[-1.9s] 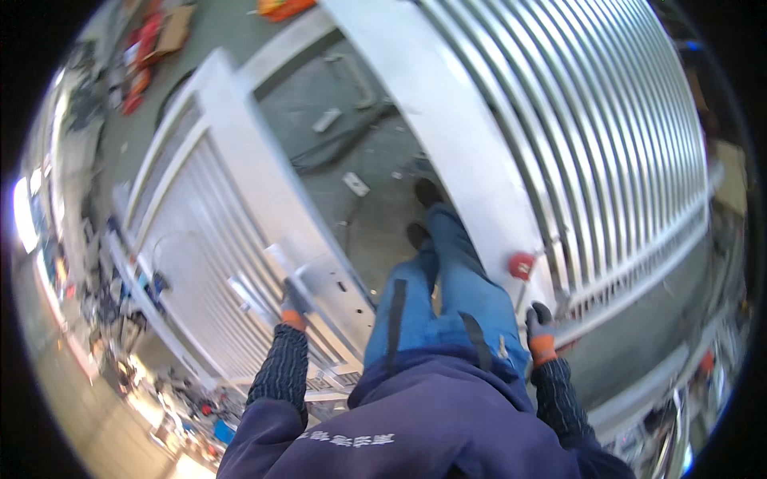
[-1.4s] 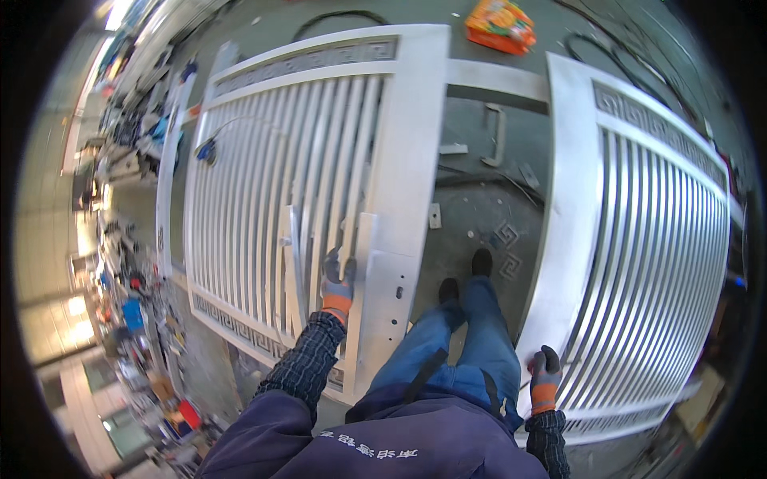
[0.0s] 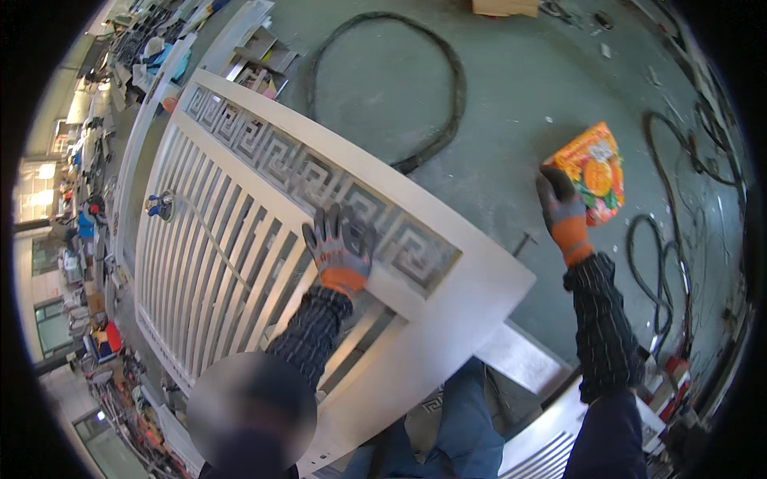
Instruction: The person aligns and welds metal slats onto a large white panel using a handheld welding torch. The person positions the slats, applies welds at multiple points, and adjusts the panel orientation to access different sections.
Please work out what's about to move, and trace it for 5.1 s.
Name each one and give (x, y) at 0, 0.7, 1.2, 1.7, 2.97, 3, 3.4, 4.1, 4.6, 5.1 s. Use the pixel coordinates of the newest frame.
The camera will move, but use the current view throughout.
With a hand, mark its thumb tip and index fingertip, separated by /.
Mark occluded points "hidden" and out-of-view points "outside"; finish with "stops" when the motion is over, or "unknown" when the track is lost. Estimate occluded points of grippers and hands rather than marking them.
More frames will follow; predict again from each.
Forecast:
handheld welding torch with cable: hidden (396, 174) (406, 207) hidden hidden hidden (431, 437) outside outside (379, 467)
left hand: (368, 239)/(344, 210) (375, 259)/(366, 238) (373, 250)/(363, 242) (369, 244)/(360, 217) (452, 405)/(446, 395) (453, 405)/(447, 395) (430, 434)/(424, 421) outside outside (368, 465)/(364, 459)
right hand: (540, 184)/(541, 172) (424, 167)/(423, 150) (442, 197)/(441, 183) (521, 277)/(519, 270) (522, 309)/(519, 304) (522, 308)/(520, 303) (558, 275)/(554, 268) outside outside (400, 466)/(372, 451)

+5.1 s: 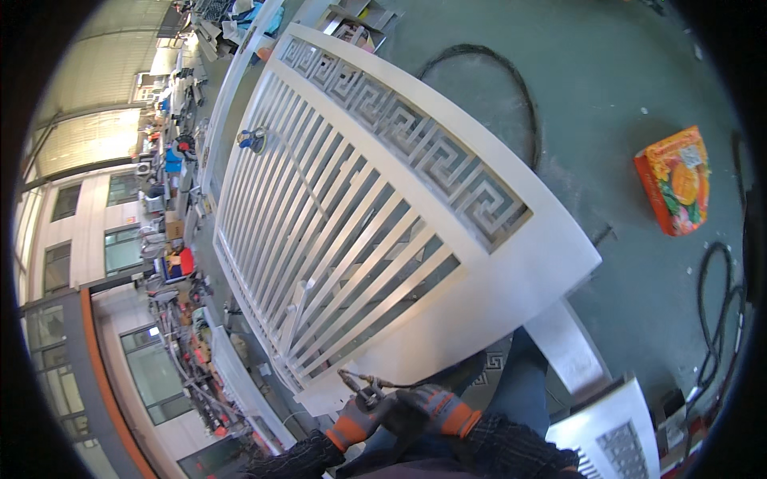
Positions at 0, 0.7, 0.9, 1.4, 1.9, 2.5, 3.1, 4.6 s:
handheld welding torch with cable: (398, 411) (417, 408) (418, 407) (422, 405) (421, 398) (391, 399) (435, 444) hidden
left hand: (389, 405)/(387, 399) (411, 397)/(405, 393) (411, 395)/(406, 391) (413, 388)/(411, 393) (412, 389)/(416, 386) (374, 403)/(383, 391) (366, 408)/(374, 391) (364, 411)/(374, 384)
right hand: (417, 418)/(397, 393) (441, 401)/(417, 384) (442, 399)/(418, 382) (444, 417)/(421, 394) (439, 410)/(429, 386) (415, 412)/(402, 388) (435, 462)/(439, 440) unknown

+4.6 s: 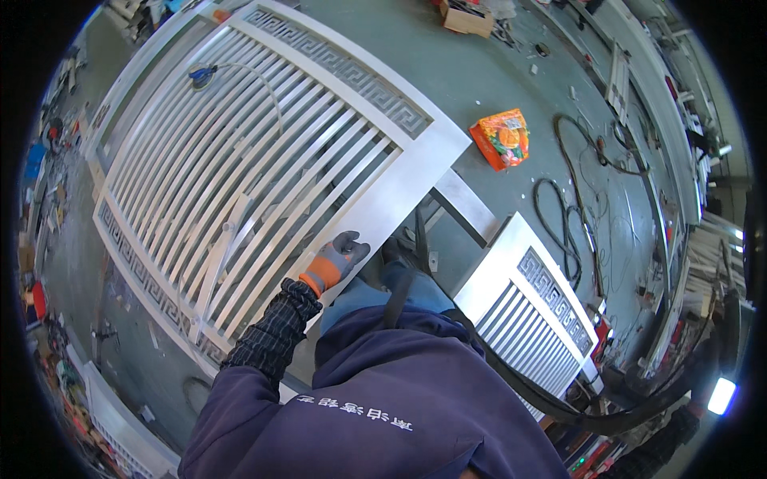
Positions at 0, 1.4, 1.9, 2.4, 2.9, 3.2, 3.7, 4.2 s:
handheld welding torch with cable: (723, 341) (382, 207) (397, 257) (370, 299) (350, 315) (350, 313) (345, 310) (341, 310)
plain aluminum handle bar: hidden (295, 308) (286, 309) (271, 298) (259, 285) (257, 282) (258, 285) (263, 286)
left hand: (367, 249)/(358, 237) (303, 285)/(285, 278) (304, 287)/(290, 284) (292, 283)/(279, 281) (282, 278)/(273, 275) (281, 276)/(273, 274) (281, 281)/(271, 274) (284, 279)/(276, 279)
right hand: (698, 328)/(695, 312) (386, 223)/(384, 221) (393, 277)/(395, 277) (365, 320)/(361, 316) (342, 333)/(338, 325) (342, 331)/(336, 319) (336, 330)/(331, 318) (331, 327)/(327, 316)

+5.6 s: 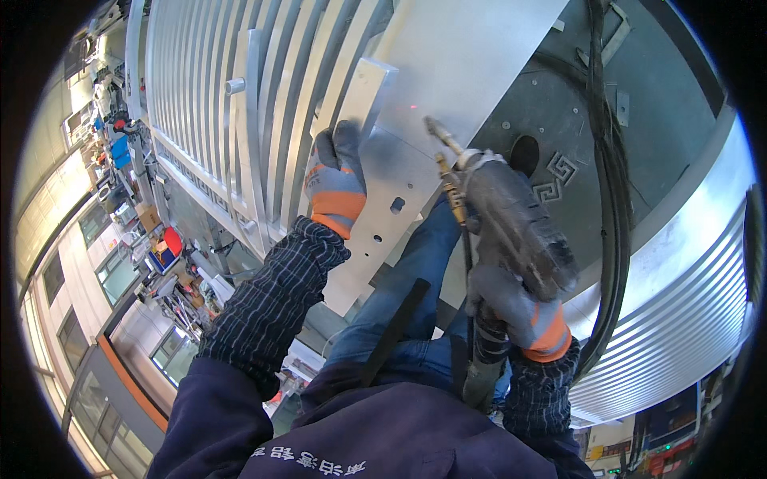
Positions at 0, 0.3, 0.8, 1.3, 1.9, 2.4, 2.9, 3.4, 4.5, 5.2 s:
handheld welding torch with cable: (513, 224) (556, 223) (613, 123) (469, 232) (425, 292) (402, 297) (398, 295) (426, 290) (395, 300) (390, 291)
plain aluminum handle bar: (336, 150) (328, 168) (331, 220) (354, 218) (374, 219) (377, 218) (390, 213) (363, 207) (363, 207) (360, 177)
left hand: (347, 130)/(341, 136) (335, 149)/(323, 143) (313, 291)/(293, 276) (327, 285)/(312, 265) (340, 289)/(327, 263) (343, 288)/(328, 261) (353, 290)/(338, 262) (317, 287)/(296, 267) (320, 264)/(321, 251) (326, 258)/(328, 238)
right hand: (485, 279)/(477, 260) (526, 288)/(531, 244) (660, 235)/(625, 225) (462, 301)/(476, 287) (417, 357)/(429, 323) (395, 359)/(407, 318) (392, 360)/(401, 316) (419, 359)/(430, 316) (407, 349)/(401, 330) (394, 317)/(388, 296)

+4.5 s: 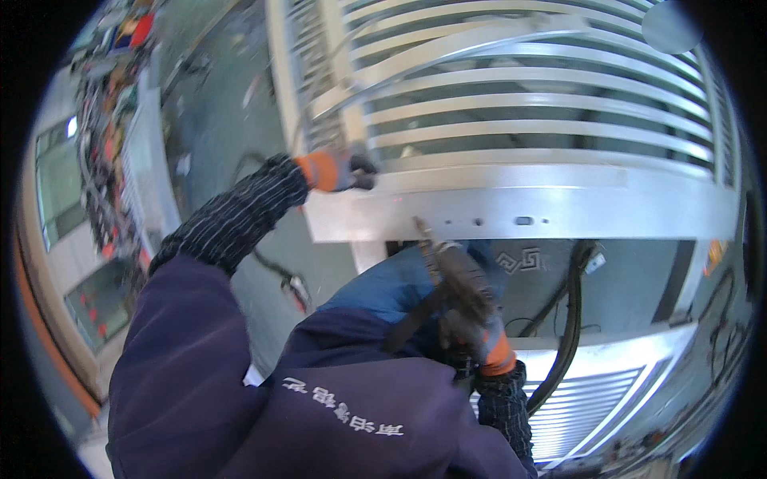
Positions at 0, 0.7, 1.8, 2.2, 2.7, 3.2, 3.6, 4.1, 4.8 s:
handheld welding torch with cable: (461, 281) (457, 270) (460, 271) (461, 266) (459, 263) (458, 267) (459, 297) (469, 332) (476, 327)
plain aluminum handle bar: (489, 180) (497, 172) (465, 166) (464, 174) (467, 180) (466, 181) (459, 178) (493, 177) (506, 126)
left hand: (370, 186)/(368, 172) (383, 187)/(387, 168) (396, 180)/(395, 158) (397, 183)/(388, 163) (397, 184)/(387, 166) (399, 184)/(388, 167) (397, 181)/(388, 163) (459, 192)/(466, 143) (448, 134)/(445, 89)
right hand: (448, 328)/(443, 308) (447, 294)/(442, 271) (455, 288)/(435, 278) (453, 281)/(434, 276) (447, 276)/(430, 271) (436, 285)/(427, 279) (444, 313)/(431, 312) (441, 349)/(441, 342) (449, 350)/(449, 338)

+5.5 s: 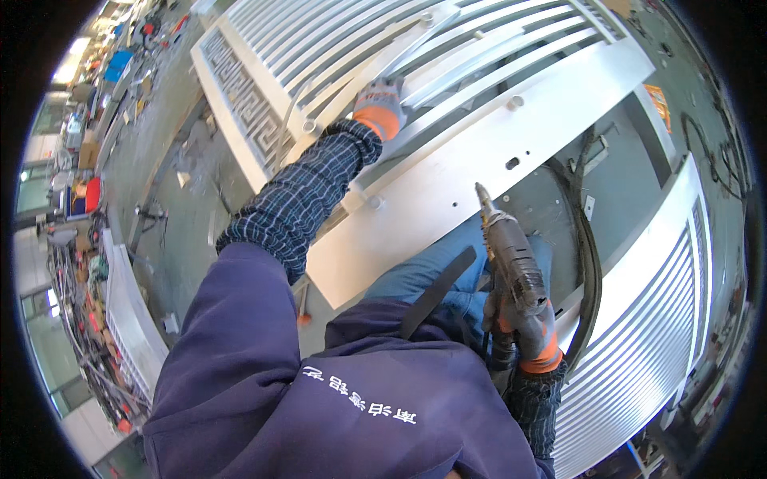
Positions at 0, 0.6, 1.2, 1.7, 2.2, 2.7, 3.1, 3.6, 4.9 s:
handheld welding torch with cable: (512, 257) (362, 295) (341, 279) (341, 280) (342, 273) (343, 275) (341, 273) (339, 275) (383, 285)
plain aluminum handle bar: (441, 77) (399, 96) stops
left hand: (409, 110)/(394, 85) (374, 193)/(371, 161) (383, 176)/(386, 158) (382, 191)/(386, 156) (386, 189)/(388, 156) (392, 186)/(391, 157) (393, 185)/(390, 158) (394, 187)/(385, 163) (379, 254)/(393, 245)
right hand: (513, 307)/(497, 296) (380, 323)/(384, 292) (351, 309)/(373, 274) (355, 307)/(376, 276) (352, 301)/(379, 277) (353, 305)/(380, 275) (350, 301)/(379, 278) (348, 300)/(381, 284) (404, 303)/(408, 285)

